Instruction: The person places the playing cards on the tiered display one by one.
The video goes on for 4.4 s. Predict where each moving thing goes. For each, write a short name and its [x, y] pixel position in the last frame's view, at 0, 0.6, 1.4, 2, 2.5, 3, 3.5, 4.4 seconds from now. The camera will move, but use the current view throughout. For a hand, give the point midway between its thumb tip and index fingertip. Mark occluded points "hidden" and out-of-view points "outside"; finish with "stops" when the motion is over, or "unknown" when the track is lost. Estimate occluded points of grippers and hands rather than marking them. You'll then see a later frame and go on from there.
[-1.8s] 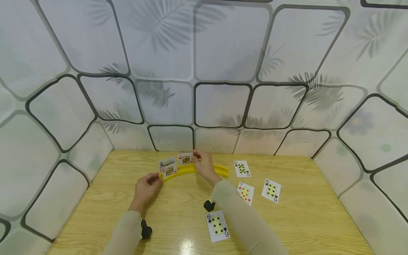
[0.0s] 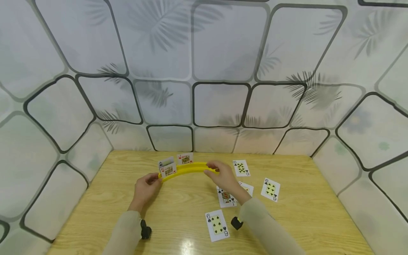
jack of spades playing card: [226, 196] [226, 196] [226, 195] [224, 194] [222, 193] [222, 193] [222, 193] [219, 187]
right hand: [205, 167] [222, 179] [227, 191] [226, 191] [224, 190] [224, 190] [223, 190] [223, 178]

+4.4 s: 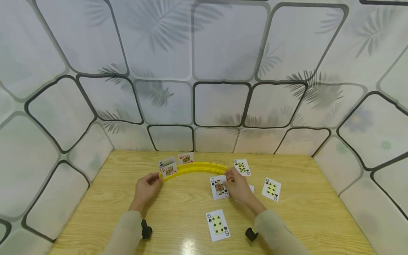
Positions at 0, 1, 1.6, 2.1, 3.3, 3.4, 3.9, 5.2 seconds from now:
jack of spades playing card: [219, 187] [205, 171] [196, 166] [192, 164] [187, 165] stops
right hand: [224, 178] [209, 165] [200, 160] [196, 160] [190, 162] [190, 162] [190, 162] [206, 170]

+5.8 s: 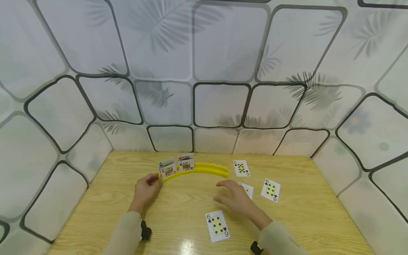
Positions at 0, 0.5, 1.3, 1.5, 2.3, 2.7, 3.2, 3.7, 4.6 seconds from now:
six of spades playing card: [217, 226] [217, 226] [215, 225] [215, 223] [215, 223] [215, 222] [215, 213] [213, 190] [210, 168]
right hand: [214, 191] [217, 213] [218, 220] [218, 220] [218, 220] [218, 218] [219, 203] [218, 186] [214, 163]

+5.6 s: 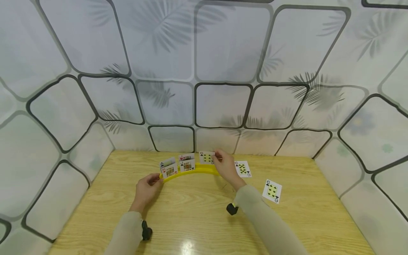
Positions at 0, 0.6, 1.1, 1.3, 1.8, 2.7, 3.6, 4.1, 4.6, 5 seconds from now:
right hand: [211, 154] [208, 154] [209, 154] [209, 154] [209, 154] [240, 167] [250, 189] [250, 194] stops

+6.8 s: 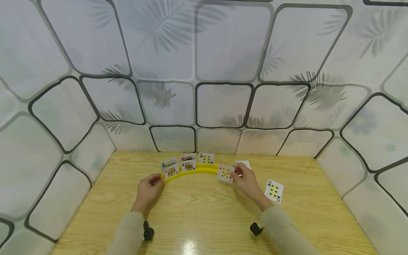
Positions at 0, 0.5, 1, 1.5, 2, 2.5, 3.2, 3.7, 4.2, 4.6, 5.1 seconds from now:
seven of diamonds playing card: [226, 174] [219, 169] [213, 166] [209, 165] stops
right hand: [230, 171] [222, 166] [217, 163] [213, 162] [211, 163] [210, 163] [209, 164] [209, 165] [213, 165] [221, 163] [236, 161]

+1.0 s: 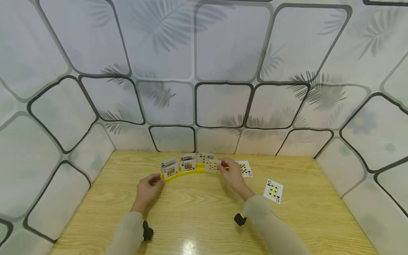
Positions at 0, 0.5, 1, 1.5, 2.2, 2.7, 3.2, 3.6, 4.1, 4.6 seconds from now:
right hand: [217, 163] [213, 162] [210, 163] [210, 163] [209, 164] [209, 165] [212, 165] [221, 163] [235, 161] [241, 163]

